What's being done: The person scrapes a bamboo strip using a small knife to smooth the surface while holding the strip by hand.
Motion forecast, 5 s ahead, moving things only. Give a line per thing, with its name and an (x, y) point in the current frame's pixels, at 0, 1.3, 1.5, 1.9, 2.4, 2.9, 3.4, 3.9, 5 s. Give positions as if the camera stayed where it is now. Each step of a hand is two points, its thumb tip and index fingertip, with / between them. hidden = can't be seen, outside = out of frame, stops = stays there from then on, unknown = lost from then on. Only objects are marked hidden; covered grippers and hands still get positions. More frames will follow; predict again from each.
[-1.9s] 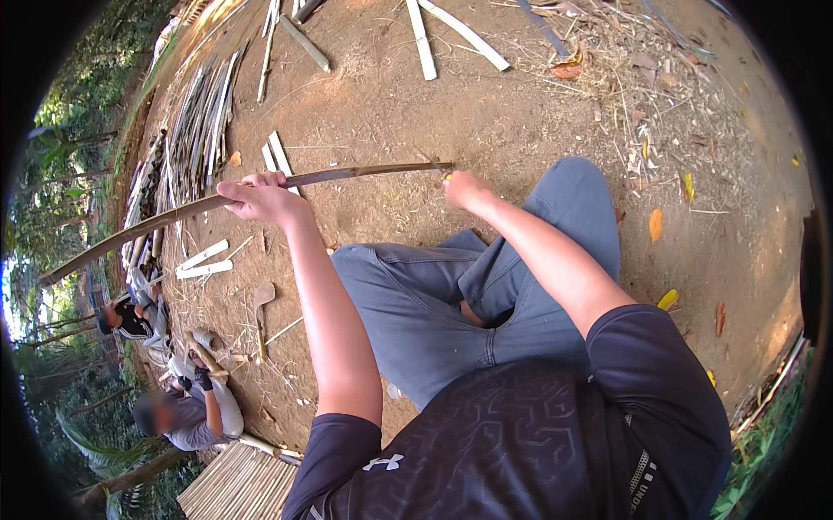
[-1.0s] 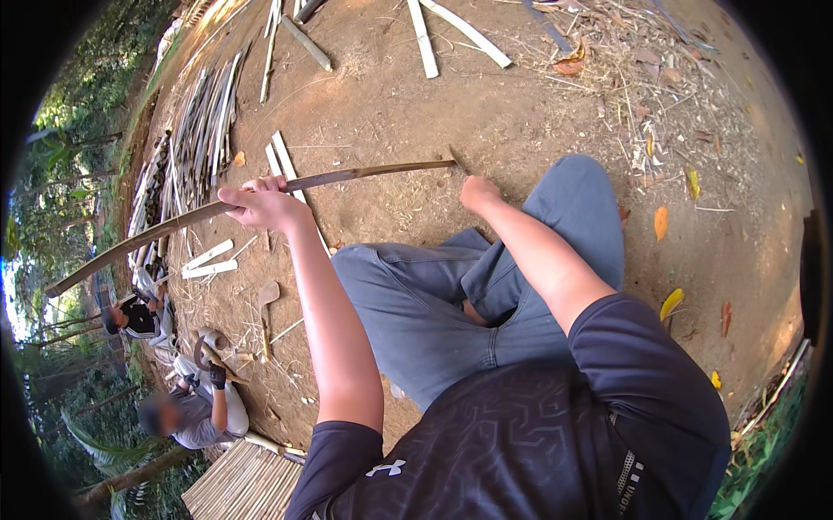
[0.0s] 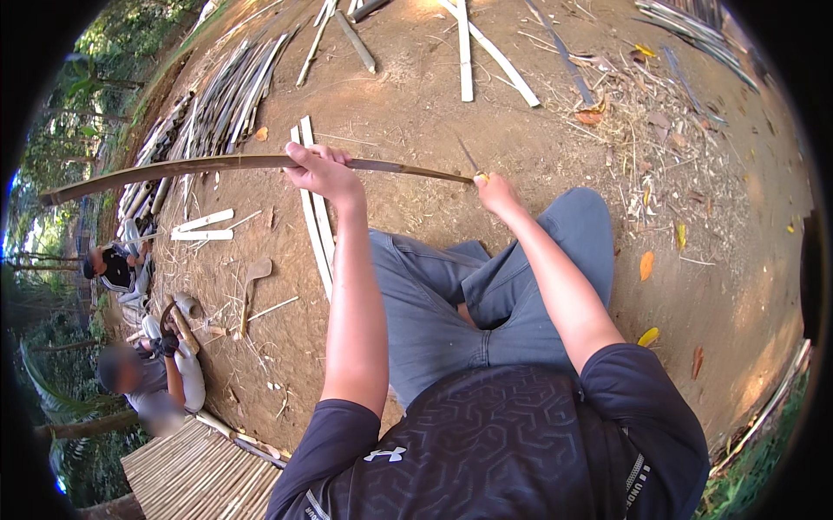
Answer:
long bamboo strip: (280, 161) (275, 170) (273, 177) (284, 154) (287, 143) (290, 138) (288, 110) (365, 95) (442, 173)
small yellow-handled knife: (471, 161) (391, 169) (390, 175) (498, 194) (499, 229) (478, 237) (479, 247) stops
left hand: (286, 145)/(309, 156) (284, 154)/(302, 161) (282, 160)/(300, 168) (301, 137)/(316, 146) (315, 134)/(326, 140) (316, 127)/(330, 134) (330, 120)/(341, 127) (313, 95)/(335, 89) (449, 240)/(424, 217)
right hand: (483, 177)/(486, 185) (407, 188)/(419, 195) (406, 192)/(417, 195) (495, 198)/(504, 202) (494, 209)/(516, 192) (478, 234)/(490, 222) (421, 171)/(429, 162) (515, 129)/(519, 116) (439, 179)/(436, 181)

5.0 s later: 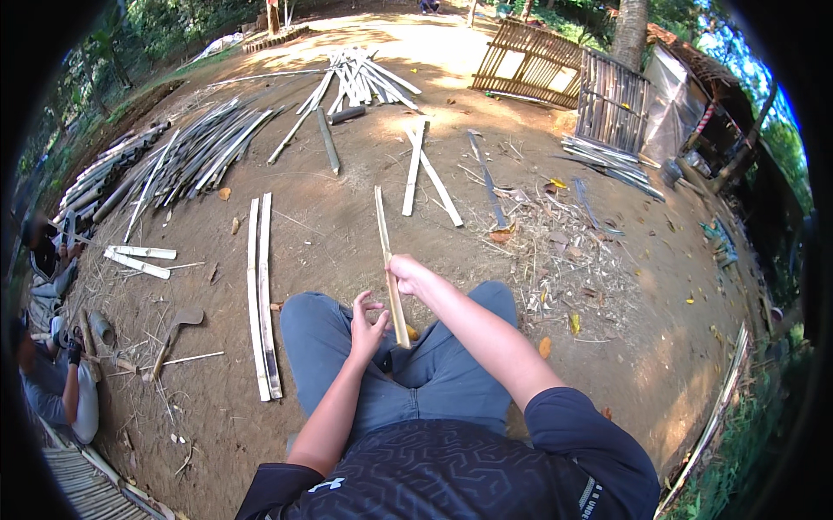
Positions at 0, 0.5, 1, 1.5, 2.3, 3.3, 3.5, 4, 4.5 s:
long bamboo strip: (388, 260) (361, 261) (354, 259) (368, 256) (292, 227) (279, 200) (296, 191) (335, 174) (325, 162)
small yellow-handled knife: (410, 330) (410, 330) (404, 322) (411, 309) (419, 285) (413, 253) (380, 220) (436, 202) (449, 230)
left hand: (386, 313)/(368, 291) (363, 298)/(347, 285) (352, 299)/(343, 291) (365, 297)/(356, 294) (232, 221)/(253, 230) (197, 143)/(203, 176) (223, 118)/(222, 154) (258, 26)/(254, 68) (264, 63)/(277, 94)
right hand: (385, 264)/(381, 266) (359, 268)/(360, 268) (394, 325)/(409, 321) (410, 317)/(420, 323) (410, 303)/(417, 296) (417, 271)/(416, 262) (391, 234)/(390, 235) (441, 210)/(435, 219) (452, 239)/(447, 247)

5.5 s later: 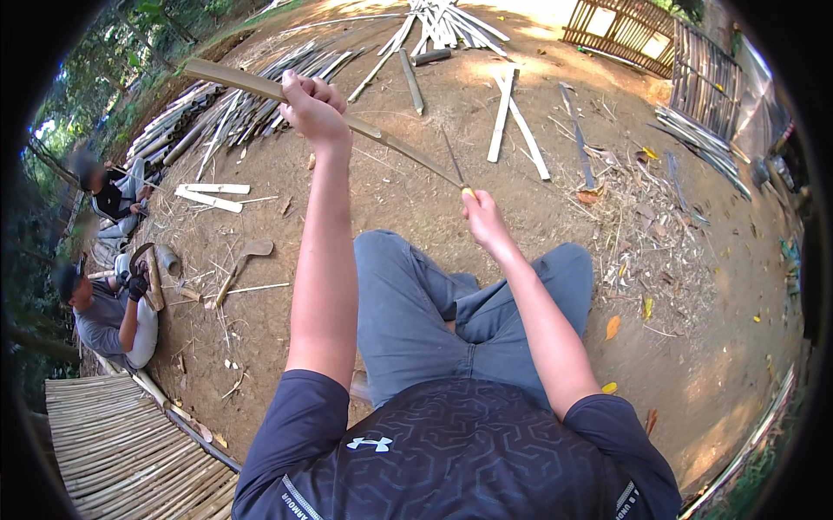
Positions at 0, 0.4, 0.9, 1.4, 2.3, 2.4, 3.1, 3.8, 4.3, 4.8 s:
long bamboo strip: (358, 126) (361, 136) (359, 121) (380, 108) (361, 122) (360, 122) (365, 116) (393, 99) (404, 88) (385, 101)
small yellow-handled knife: (459, 173) (428, 183) (463, 206) (491, 223) (466, 197) (466, 197) (469, 199) (492, 210) (498, 205) (479, 207)
left hand: (288, 73)/(308, 97) (284, 89)/(300, 111) (269, 68)/(286, 83) (287, 39)/(301, 56) (269, 55)/(276, 68) (268, 58)/(275, 70) (278, 48)/(286, 59) (308, 20)/(316, 34) (322, 8)/(333, 21) (311, 14)/(323, 28)
right hand: (465, 193)/(464, 200) (438, 207)/(441, 207) (476, 218)/(478, 222) (491, 220)/(493, 228) (473, 215)/(478, 219) (474, 215)/(478, 220) (476, 215)/(480, 217) (482, 215)/(486, 219) (492, 216)/(497, 219) (483, 215)/(489, 219)

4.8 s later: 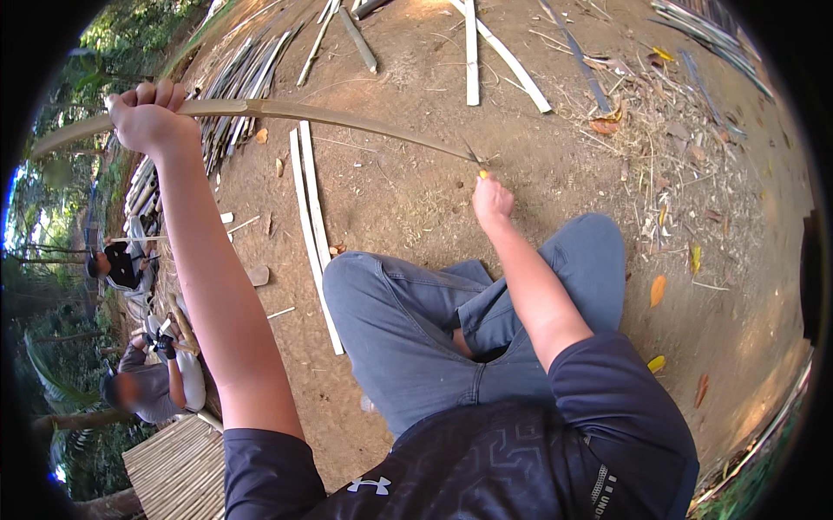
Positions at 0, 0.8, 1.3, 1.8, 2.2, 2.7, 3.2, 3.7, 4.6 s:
long bamboo strip: (271, 109) (284, 84) (298, 63) (287, 71) (288, 140) (284, 141) (285, 142) (300, 140) (314, 140)
small yellow-handled knife: (478, 164) (480, 138) (499, 166) (496, 154) (496, 164) (507, 169) (504, 168) (504, 168) (494, 165)
right hand: (484, 173)/(494, 175) (488, 168)/(501, 169) (498, 182)/(508, 188) (502, 183)/(506, 184) (498, 180)/(506, 188) (502, 173)/(515, 175) (503, 174)/(516, 173) (502, 177)/(517, 178) (499, 174)/(514, 171)

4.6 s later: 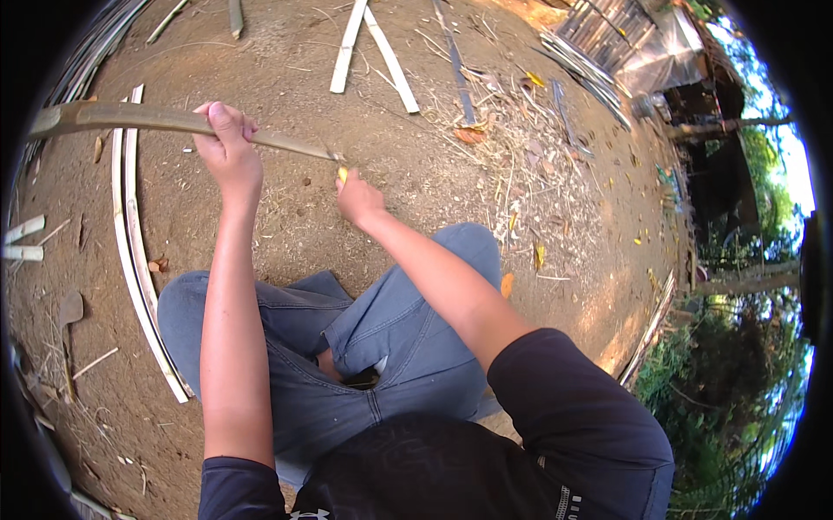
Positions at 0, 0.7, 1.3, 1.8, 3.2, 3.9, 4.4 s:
long bamboo strip: (156, 118) (157, 131) (163, 119) (171, 113) (193, 101) (90, 132) (88, 143)
small yellow-handled knife: (340, 166) (331, 138) (354, 174) (349, 169) (373, 149) (325, 190) (287, 176)
left hand: (222, 104)/(232, 108) (212, 109)/(221, 118) (212, 109)/(223, 116) (219, 103)/(229, 108) (223, 99)/(233, 103) (174, 122)/(194, 142) (169, 124)/(190, 141)
right hand: (346, 178)/(361, 174) (339, 177)/(352, 177) (338, 182)/(353, 181) (347, 180)/(362, 178) (371, 173)/(374, 182) (317, 201)/(329, 204) (318, 200)/(329, 203)

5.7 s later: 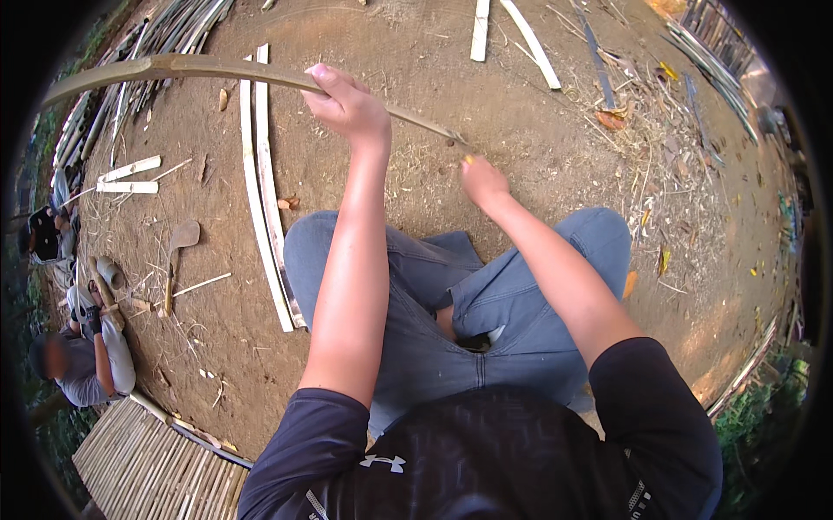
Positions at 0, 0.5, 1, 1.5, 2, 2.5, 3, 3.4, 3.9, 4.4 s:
long bamboo strip: (234, 68) (237, 72) (259, 60) (252, 74) (274, 66) (279, 71) (285, 60) (286, 69) (277, 70) (271, 70)
small yellow-handled knife: (465, 152) (465, 156) (472, 156) (470, 145) (471, 154) (443, 137) (468, 145) (472, 158) (460, 145) (436, 131)

